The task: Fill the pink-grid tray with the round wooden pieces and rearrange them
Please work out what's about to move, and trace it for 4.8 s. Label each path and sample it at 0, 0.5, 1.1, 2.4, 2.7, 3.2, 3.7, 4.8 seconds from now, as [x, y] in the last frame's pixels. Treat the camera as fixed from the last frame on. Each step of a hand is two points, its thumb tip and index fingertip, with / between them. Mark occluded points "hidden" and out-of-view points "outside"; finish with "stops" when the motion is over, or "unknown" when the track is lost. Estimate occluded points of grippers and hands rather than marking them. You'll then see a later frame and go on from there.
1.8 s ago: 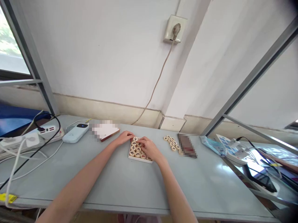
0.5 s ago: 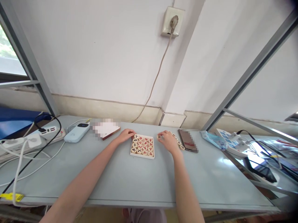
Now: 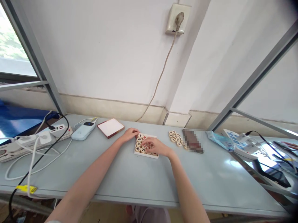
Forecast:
round wooden piece, black character: [143, 149] [143, 149] [172, 141] hidden hidden hidden hidden hidden
right hand: [146, 149]/[142, 145] [144, 153]/[142, 149] [170, 144]/[168, 141] [175, 137]/[173, 132] [182, 150]/[182, 149] [182, 145]/[182, 146] [186, 149]/[185, 149] [141, 141]/[141, 137]

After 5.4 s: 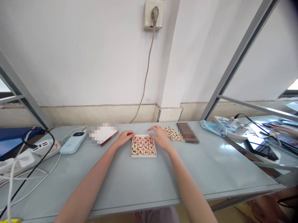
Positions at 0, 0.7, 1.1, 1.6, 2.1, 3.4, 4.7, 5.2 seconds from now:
round wooden piece, black character: [135, 147] [135, 145] [160, 134] hidden hidden hidden hidden hidden
round wooden piece, black character: [134, 152] [134, 152] [134, 152] [134, 152] [142, 140] hidden hidden hidden
round wooden piece, red character: hidden hidden [150, 138] hidden hidden [150, 138] [150, 139] [156, 134]
right hand: [152, 136]/[149, 132] [139, 146]/[135, 144] [161, 135]/[160, 134] [142, 149]/[137, 147] [145, 143]/[144, 140] [150, 140]/[150, 138] [151, 138]/[149, 139] [157, 134]/[156, 134]

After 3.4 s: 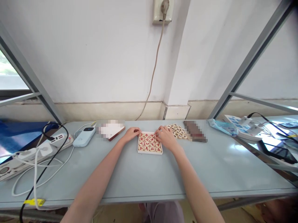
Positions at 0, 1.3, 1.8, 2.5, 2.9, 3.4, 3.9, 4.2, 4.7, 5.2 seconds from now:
round wooden piece, red character: [156, 135] [156, 136] [162, 131] hidden hidden hidden hidden hidden hidden hidden
round wooden piece, red character: [158, 141] [158, 141] [158, 141] [158, 141] [158, 141] [162, 132] [163, 130] hidden hidden hidden
round wooden piece, red character: [158, 145] [158, 145] [158, 145] [158, 145] [158, 145] [158, 145] [158, 145] [159, 146] [158, 141] [167, 134]
right hand: [156, 137]/[156, 135] [157, 135]/[155, 135] [163, 131]/[162, 132] [158, 136]/[157, 135] [157, 144]/[157, 141] [164, 131]/[164, 129] [163, 131]/[162, 133] [159, 147]/[157, 145] [158, 142]/[158, 141] [167, 135]/[168, 134]

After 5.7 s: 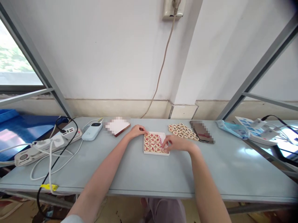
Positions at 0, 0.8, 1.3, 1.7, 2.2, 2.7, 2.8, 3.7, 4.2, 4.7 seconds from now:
round wooden piece, red character: [165, 149] [175, 138] [175, 137] [177, 136] [176, 136] hidden hidden hidden hidden hidden
round wooden piece, red character: [157, 137] [157, 137] [157, 137] [157, 137] [157, 137] [157, 136] [157, 136] [165, 128] [167, 127] hidden
right hand: [166, 148]/[163, 147] [172, 137]/[174, 138] [175, 137]/[175, 137] [178, 136]/[179, 135] [175, 132]/[174, 132] [159, 137]/[158, 134] [160, 138]/[158, 134] [168, 130]/[167, 129] [160, 140]/[157, 137] [156, 140]/[158, 138]

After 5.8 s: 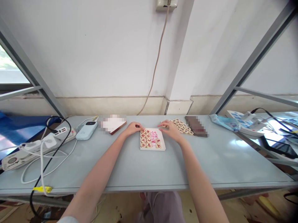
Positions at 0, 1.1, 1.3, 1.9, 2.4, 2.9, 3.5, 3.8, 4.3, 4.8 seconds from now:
round wooden piece, red character: [158, 142] [165, 127] [165, 127] hidden hidden hidden hidden hidden hidden hidden
round wooden piece, red character: [158, 146] [158, 146] [158, 146] [157, 142] [164, 132] [168, 131] [168, 131] hidden hidden hidden
round wooden piece, red character: [148, 132] [148, 132] [148, 132] [148, 132] [148, 132] [148, 132] [148, 132] [148, 132] [149, 131] [151, 126]
right hand: [161, 129]/[158, 128] [168, 129]/[164, 128] [166, 129]/[163, 128] [158, 144]/[156, 141] [164, 132]/[164, 132] [170, 132]/[169, 130] [170, 132]/[169, 133] [157, 133]/[152, 130] [152, 132]/[150, 129] [152, 127]/[153, 125]

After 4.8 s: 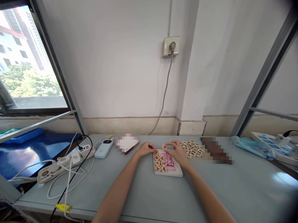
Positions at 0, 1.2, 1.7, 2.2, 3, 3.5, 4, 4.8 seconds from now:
white tray with pink grid: [167, 163] [162, 166] stops
round wooden piece, red character: [164, 147] [173, 145] hidden hidden hidden hidden hidden hidden
round wooden piece, red character: [162, 159] [162, 159] [158, 157] [174, 148] hidden hidden hidden hidden
round wooden piece, red character: [163, 164] [163, 164] [163, 164] [163, 164] [174, 149] hidden hidden hidden
round wooden piece, red character: [163, 169] [163, 169] [163, 169] [163, 169] [163, 169] [159, 166] [178, 150] hidden
right hand: [165, 148]/[166, 146] [171, 148]/[171, 144] [159, 164]/[156, 159] [174, 149]/[173, 146] [173, 149]/[173, 149] [159, 169]/[156, 164] [179, 152]/[177, 149] [158, 176]/[154, 173]

